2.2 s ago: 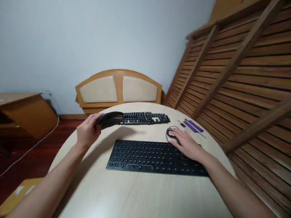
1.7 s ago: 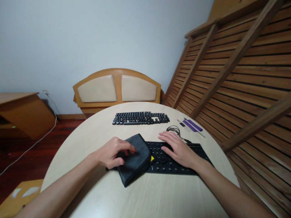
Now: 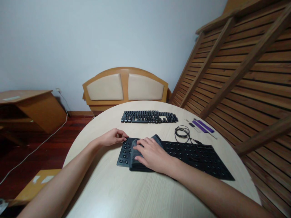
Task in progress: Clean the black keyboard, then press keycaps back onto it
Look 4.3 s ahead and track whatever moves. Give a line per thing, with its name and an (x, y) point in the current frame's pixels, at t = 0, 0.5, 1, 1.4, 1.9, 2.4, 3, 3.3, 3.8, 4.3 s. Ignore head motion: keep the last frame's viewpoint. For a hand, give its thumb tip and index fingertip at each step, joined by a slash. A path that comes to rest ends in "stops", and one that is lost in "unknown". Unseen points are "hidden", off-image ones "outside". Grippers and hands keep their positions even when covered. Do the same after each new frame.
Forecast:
gray and yellow cleaning cloth: (145, 155) (143, 151) (140, 148) (154, 148) (142, 146) (146, 149) (140, 149) (145, 152) (168, 155) (138, 145)
right hand: (135, 158)/(134, 149) (132, 141)/(130, 140) (129, 140)/(129, 141) (144, 140)/(143, 143) (133, 140)/(128, 143) (139, 146)/(134, 140) (134, 145)/(129, 147) (137, 146)/(136, 146) (158, 147)/(154, 147) (133, 141)/(129, 140)

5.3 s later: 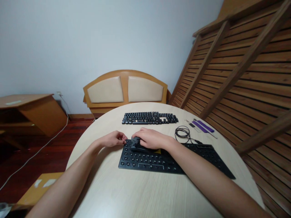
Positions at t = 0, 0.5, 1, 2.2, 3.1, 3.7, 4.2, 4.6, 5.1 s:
gray and yellow cleaning cloth: (147, 147) (158, 148) (171, 148) (139, 151) (134, 153) (151, 155) (178, 158) (145, 148) (148, 148)
right hand: (140, 141)/(133, 141) (151, 143)/(145, 143) (162, 142)/(157, 142) (133, 144)/(130, 144) (125, 149)/(123, 147) (143, 147)/(140, 146) (168, 147)/(166, 148) (140, 140)/(136, 141) (141, 142)/(137, 143)

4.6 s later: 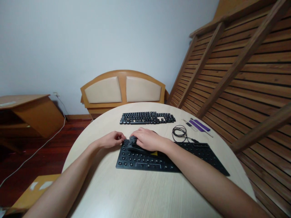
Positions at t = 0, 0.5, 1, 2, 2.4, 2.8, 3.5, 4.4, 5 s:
gray and yellow cleaning cloth: (142, 147) (146, 148) (173, 150) (176, 154) (193, 155) (184, 156) (166, 157) (205, 162) (176, 152)
black keyboard without keycaps: (170, 157) (171, 157) (170, 157) (158, 160) stops
left hand: (124, 142)/(124, 143) (126, 144)/(124, 143) (125, 145)/(124, 143) (136, 143)/(137, 145) stops
right hand: (138, 140)/(133, 141) (139, 142)/(135, 143) (165, 143)/(158, 144) (169, 148)/(160, 148) (188, 149)/(177, 146) unknown

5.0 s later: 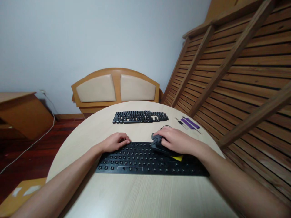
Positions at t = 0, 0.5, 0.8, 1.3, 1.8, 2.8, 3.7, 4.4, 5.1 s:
gray and yellow cleaning cloth: (167, 149) (162, 151) (163, 152) (144, 150) (143, 152) (186, 158) (158, 148) (188, 153) (191, 148)
black keyboard without keycaps: (151, 158) (152, 158) (153, 160) (152, 160) (152, 161) (148, 155) stops
right hand: (161, 140)/(154, 139) (155, 147)/(149, 148) (155, 150)/(149, 151) (140, 141)/(134, 140) (132, 150)/(129, 148) (180, 148)/(175, 148) (149, 146)/(146, 144) (180, 140)/(174, 139) (186, 139)/(178, 137)

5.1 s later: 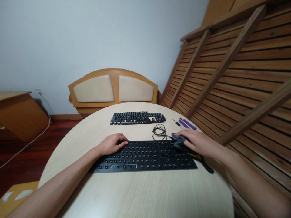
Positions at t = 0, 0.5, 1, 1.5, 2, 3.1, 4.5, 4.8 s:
gray and yellow cleaning cloth: (188, 150) (184, 148) (186, 148) (201, 151) (201, 158) (194, 155) (114, 159) (113, 159)
left hand: (127, 142)/(128, 144) (128, 142)/(127, 144) (128, 142)/(127, 144) (128, 142)/(128, 144) (128, 142)/(128, 144) (129, 142)/(128, 143) (111, 142)/(111, 145) (111, 142)/(111, 144)
right hand: (183, 140)/(175, 139) (178, 147)/(171, 146) (183, 146)/(171, 143) (193, 143)/(186, 141) (191, 147)/(184, 147) (186, 146)/(178, 146) (103, 159)/(101, 157) (103, 156)/(102, 154)

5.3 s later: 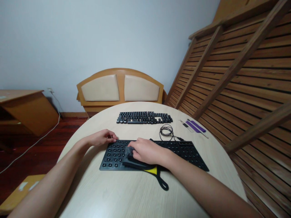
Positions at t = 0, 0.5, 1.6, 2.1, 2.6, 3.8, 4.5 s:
gray and yellow cleaning cloth: (141, 159) (174, 162) (203, 157) (207, 158) (193, 155) (209, 179) (177, 160)
left hand: (118, 141)/(118, 144) (118, 142)/(117, 144) (118, 142)/(116, 144) (118, 142)/(115, 144) (147, 167)/(151, 144) (154, 176)/(157, 149) (154, 177)/(155, 148)
right hand: (133, 152)/(131, 151) (165, 152)/(161, 152) (195, 146)/(188, 142) (197, 147)/(190, 145) (185, 145)/(178, 145) (196, 171)/(188, 169) (170, 147)/(166, 145)

